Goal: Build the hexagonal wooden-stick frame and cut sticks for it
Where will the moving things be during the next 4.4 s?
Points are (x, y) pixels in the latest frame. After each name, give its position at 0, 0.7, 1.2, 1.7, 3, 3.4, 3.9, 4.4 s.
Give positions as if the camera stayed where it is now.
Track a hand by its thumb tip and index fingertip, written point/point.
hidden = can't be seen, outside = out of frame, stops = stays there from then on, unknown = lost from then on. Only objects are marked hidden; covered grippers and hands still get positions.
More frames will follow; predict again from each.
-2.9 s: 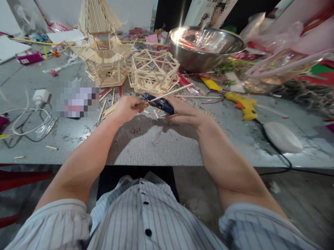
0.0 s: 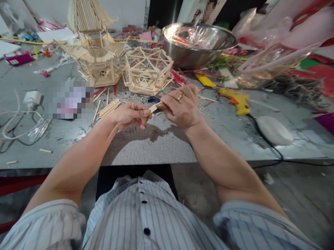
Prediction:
small bunch of wooden sticks: (154, 108) (154, 107) (152, 108) (152, 108) (147, 125) (146, 128) (145, 128) (146, 112)
left hand: (155, 113)/(149, 118) (155, 113)/(147, 119) (152, 114)/(148, 118) (153, 113)/(148, 117) (147, 133)/(139, 134) (147, 134)/(140, 138) (146, 134)/(138, 137) (146, 116)/(136, 121)
right hand: (155, 107)/(155, 102) (156, 105)/(159, 102) (154, 107)/(156, 103) (155, 105)/(158, 104) (150, 122)/(154, 122) (150, 124)/(154, 125) (148, 124)/(152, 125) (150, 111)/(151, 113)

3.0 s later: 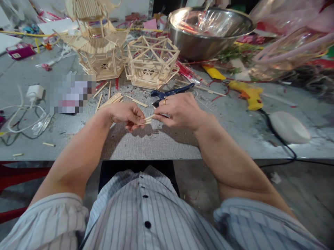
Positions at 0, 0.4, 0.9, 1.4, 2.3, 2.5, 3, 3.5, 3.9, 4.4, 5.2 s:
small bunch of wooden sticks: (148, 120) (148, 123) (147, 123) (148, 106) (149, 105) (150, 104) (150, 104) (150, 105) (149, 118) (148, 98) (150, 103)
left hand: (149, 128)/(140, 130) (148, 129)/(141, 133) (148, 129)/(139, 132) (147, 111)/(138, 116) (146, 108)/(144, 115) (146, 109)/(144, 115) (147, 108)/(145, 115) (148, 109)/(145, 116) (147, 121)/(142, 125) (149, 98)/(147, 102) (152, 107)/(148, 112)
right hand: (152, 116)/(156, 117) (152, 119)/(156, 120) (150, 120)/(154, 120) (152, 105)/(153, 108) (154, 103)/(155, 106) (154, 102)/(155, 105) (154, 102)/(155, 105) (154, 103)/(155, 108) (152, 116)/(153, 120) (152, 93)/(153, 96) (148, 99)/(151, 102)

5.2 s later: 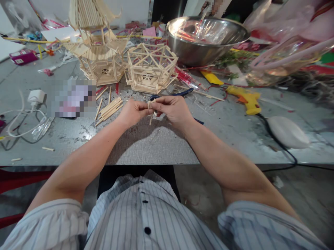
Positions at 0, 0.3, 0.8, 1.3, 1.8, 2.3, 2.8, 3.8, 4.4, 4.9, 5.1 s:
small bunch of wooden sticks: (150, 108) (150, 107) (151, 107) (151, 112) (152, 115) (152, 115) (154, 114) stops
left hand: (152, 111)/(148, 116) (152, 112)/(145, 117) (159, 112)/(150, 116) (153, 118)/(148, 120) (152, 122)/(147, 124) (151, 123)/(145, 124) (153, 122)/(148, 123) (153, 120)/(144, 123) (154, 121)/(144, 123) (153, 120)/(144, 123) (154, 120)/(147, 123)
right hand: (148, 104)/(151, 106) (148, 107)/(151, 109) (148, 106)/(150, 107) (147, 108)/(151, 109) (147, 117)/(154, 115) (150, 118)/(156, 115) (150, 121)/(155, 116) (150, 118)/(151, 116) stops

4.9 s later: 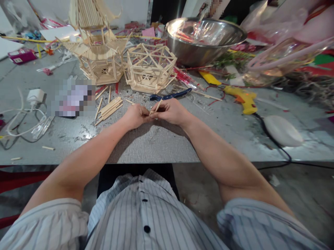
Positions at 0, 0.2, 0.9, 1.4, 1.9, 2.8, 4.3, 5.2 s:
blue-handled cutter: (166, 97) (166, 97) (166, 97) (166, 97) (166, 97) hidden hidden (167, 104)
small bunch of wooden sticks: (154, 111) (154, 111) (155, 113) (154, 113) (154, 114) (152, 104) (156, 104) (137, 91)
left hand: (153, 119)/(144, 122) (153, 119)/(147, 122) (154, 120)/(142, 122) (154, 120)/(141, 122) (153, 121)/(150, 121) (156, 110)/(154, 113) (157, 113)/(156, 117) (144, 93)/(141, 99)
right hand: (149, 117)/(150, 116) (150, 117)/(151, 115) (149, 118)/(150, 118) (149, 119)/(150, 118) (148, 118)/(150, 119) (149, 104)/(152, 101) (147, 107)/(151, 108) (170, 116)/(179, 114)

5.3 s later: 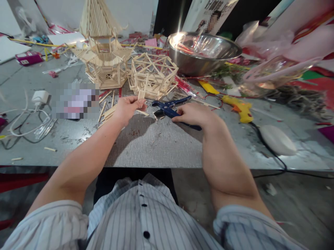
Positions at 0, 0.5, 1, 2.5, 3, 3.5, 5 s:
blue-handled cutter: (169, 110) (189, 85) (191, 79) (166, 111) (161, 124) stops
small bunch of wooden sticks: (141, 97) (138, 91) (136, 91) (148, 101) (158, 111) (155, 114) (155, 115)
left hand: (147, 99)/(144, 104) (143, 95)/(143, 99) (142, 93)/(138, 99) (152, 106)/(150, 108) unknown
right hand: (172, 119)/(180, 120) (186, 105)/(196, 101) (189, 101)/(190, 101) (169, 114)/(180, 116) (149, 115)/(151, 115) (147, 117)/(151, 118) (149, 119)/(153, 121)

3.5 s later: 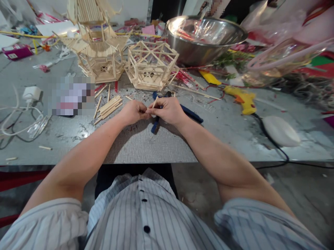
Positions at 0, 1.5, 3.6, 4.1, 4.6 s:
right hand: (144, 112)/(148, 113) (145, 114)/(150, 116) (144, 115)/(147, 107) (143, 114)/(148, 113) (146, 106)/(152, 107)

